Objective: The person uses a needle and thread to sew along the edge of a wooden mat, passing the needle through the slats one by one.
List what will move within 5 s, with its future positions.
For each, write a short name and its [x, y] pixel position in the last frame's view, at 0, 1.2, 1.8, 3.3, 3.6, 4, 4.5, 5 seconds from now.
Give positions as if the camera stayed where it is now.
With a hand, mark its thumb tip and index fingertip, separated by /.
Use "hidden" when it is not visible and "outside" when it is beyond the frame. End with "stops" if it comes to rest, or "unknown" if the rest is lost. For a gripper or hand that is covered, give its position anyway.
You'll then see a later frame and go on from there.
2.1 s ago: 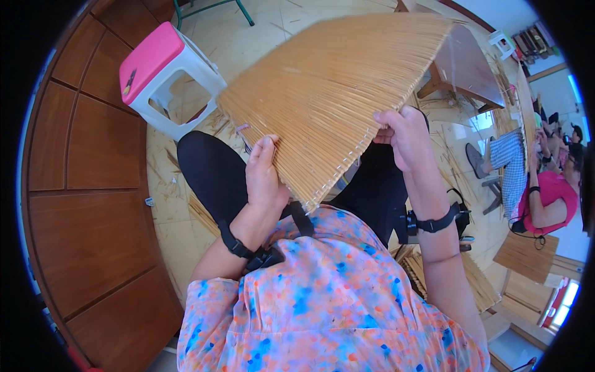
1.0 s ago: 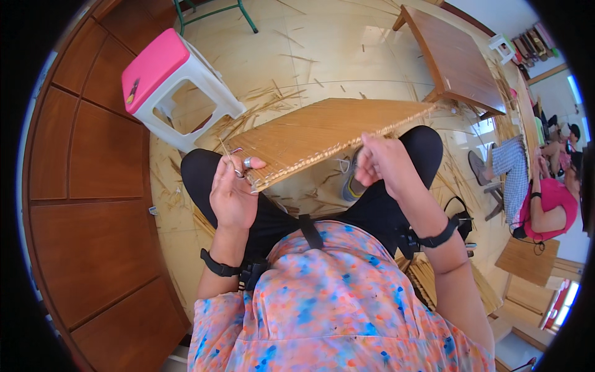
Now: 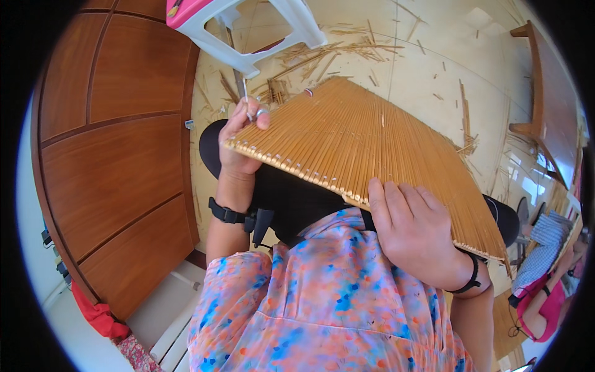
wooden slat mat: [367, 149] [385, 101] [388, 98] [404, 93] [404, 90] [395, 98] [390, 106] [390, 108]
needle with white thread: [245, 93] [307, 84] [388, 75] [352, 54] [372, 51] [373, 65] [373, 71] [373, 71]
left hand: [244, 107]/[248, 113] [294, 69]/[306, 72] [365, 83]/[371, 80] [352, 78]/[351, 74] [358, 79]/[364, 71] [359, 87]/[366, 78] stops
right hand: [389, 217]/[381, 185] [400, 68]/[400, 56] [402, 54]/[404, 42] [416, 53]/[406, 39] [417, 37]/[409, 28] [411, 54]/[409, 36] [399, 64]/[399, 47] [400, 66]/[401, 47]

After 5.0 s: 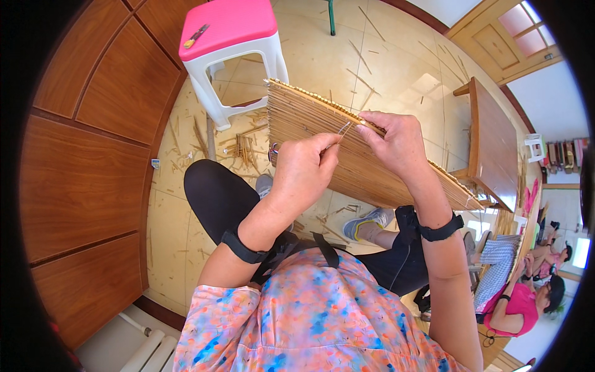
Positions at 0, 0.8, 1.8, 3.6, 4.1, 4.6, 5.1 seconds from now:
wooden slat mat: [351, 160] [350, 160] [334, 166] [329, 199] [314, 196] [308, 198] [307, 198]
needle with white thread: [344, 132] [340, 137] [323, 168] [296, 238] [299, 249] [297, 256] [294, 259]
left hand: [334, 146]/[337, 137] [330, 154]/[331, 145] [310, 186]/[316, 178] [287, 250]/[294, 239] [289, 264]/[298, 239] [288, 272]/[297, 245] [290, 272]/[293, 252]
right hand: [361, 129]/[363, 116] [356, 136]/[358, 123] [345, 157]/[349, 146] [324, 232]/[321, 212] [326, 245]/[317, 224] [324, 254]/[313, 231] [319, 262]/[308, 237]

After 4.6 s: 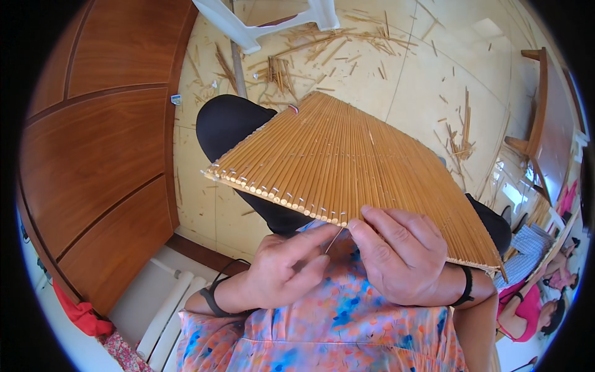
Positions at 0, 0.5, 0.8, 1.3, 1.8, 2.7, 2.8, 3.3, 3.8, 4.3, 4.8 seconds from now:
wooden slat mat: [358, 166] [356, 164] [355, 162] [356, 164] [363, 167] [408, 167] [412, 172] [411, 174] [407, 163] [416, 182] [426, 180]
needle with white thread: [334, 240] [329, 245] [331, 240] [333, 239] [338, 229] [343, 241] [344, 242] [344, 245] [342, 240] [381, 220] [403, 184]
left hand: [320, 259]/[336, 226] [322, 260]/[330, 235] [323, 256]/[327, 237] [322, 253]/[327, 233] [326, 244]/[336, 219] [348, 236]/[365, 213] [348, 238]/[371, 212] [351, 238]/[369, 216] [349, 227]/[364, 205] [372, 211]/[396, 186] [392, 172]/[415, 175]
right hand: [368, 245]/[359, 219] [359, 257]/[352, 226] [359, 257]/[350, 226] [363, 252]/[361, 225] [376, 241]/[373, 211] [392, 272]/[392, 256] [389, 273]/[391, 255] [385, 280]/[390, 264] [388, 276]/[388, 263] [423, 250]/[426, 226] [449, 201]/[447, 191]

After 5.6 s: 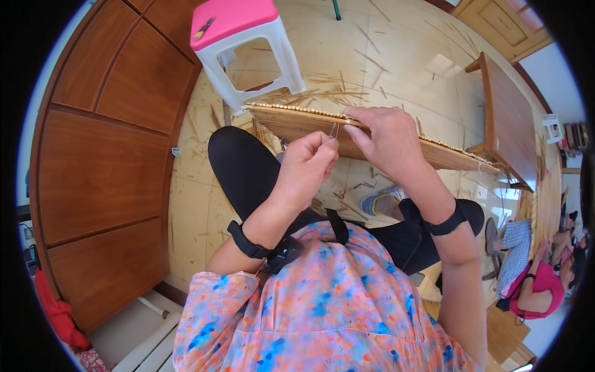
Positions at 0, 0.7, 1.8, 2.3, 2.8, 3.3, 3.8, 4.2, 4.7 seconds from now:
wooden slat mat: [353, 138] [344, 141] [394, 157] [416, 163] [424, 164] [432, 165] [434, 163] [442, 178] [435, 178]
needle with white thread: [334, 131] [329, 131] [398, 138] [421, 201] [395, 144] [411, 129] [403, 108] [287, 66] [235, 63]
left hand: [337, 140]/[334, 158] [330, 134]/[329, 150] [333, 179]/[342, 173] [415, 198]/[416, 201] [400, 156]/[404, 159] [409, 138]/[416, 141] [403, 122]/[410, 127] [283, 51]/[292, 43] [234, 57]/[239, 53]
right hand: [352, 130]/[353, 117] [343, 137]/[340, 123] [415, 152]/[409, 140] [433, 209]/[428, 199] [436, 228]/[432, 218] [440, 222]/[437, 214] [451, 227]/[451, 233] [440, 219]/[437, 234] [441, 225]/[436, 231]

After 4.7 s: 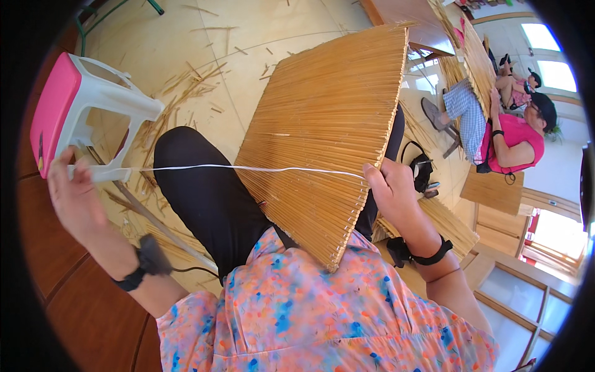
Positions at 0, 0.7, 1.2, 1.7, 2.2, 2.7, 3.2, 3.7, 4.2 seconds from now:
wooden slat mat: [321, 135] [334, 116] [333, 98] [329, 117] [324, 118] [320, 118] [323, 116] stops
needle with white thread: [76, 164] [345, 158] [345, 142] [308, 113] [339, 154] [344, 167] stops
left hand: [69, 165]/[70, 156] [337, 166]/[340, 161] [349, 154]/[356, 155] [310, 136]/[316, 128] [322, 166]/[323, 159] [322, 182]/[334, 172] [315, 182]/[334, 168] stops
right hand: [367, 166]/[367, 171] [350, 186]/[355, 170] [352, 185]/[356, 179] [360, 188]/[358, 188] [355, 190]/[366, 192] stops

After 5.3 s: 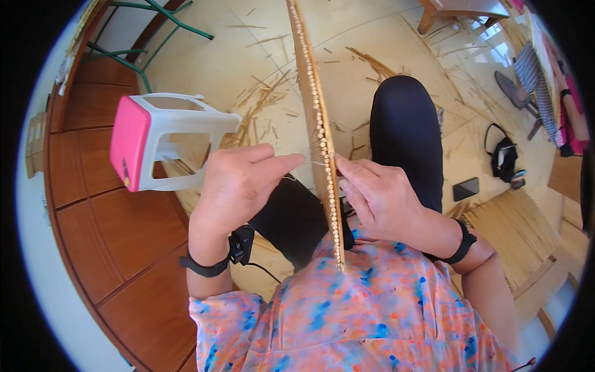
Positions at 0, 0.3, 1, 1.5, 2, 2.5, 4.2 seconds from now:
wooden slat mat: [318, 135] [296, 123] [278, 125] [279, 123] [272, 124] [272, 123] [269, 128]
needle with white thread: [314, 163] [266, 167] [248, 191] [251, 187] [255, 183] [256, 181] hidden
left hand: [276, 172]/[293, 161] [245, 176]/[258, 162] [232, 201]/[243, 187] [240, 195]/[250, 183] [244, 188]/[245, 183] [240, 186]/[243, 181] [257, 179]/[217, 124]
right hand: [342, 187]/[337, 160] [299, 184]/[296, 146] [276, 209]/[266, 162] [279, 207]/[268, 158] [278, 207]/[268, 152] [277, 200]/[271, 142] [287, 133]/[266, 88]

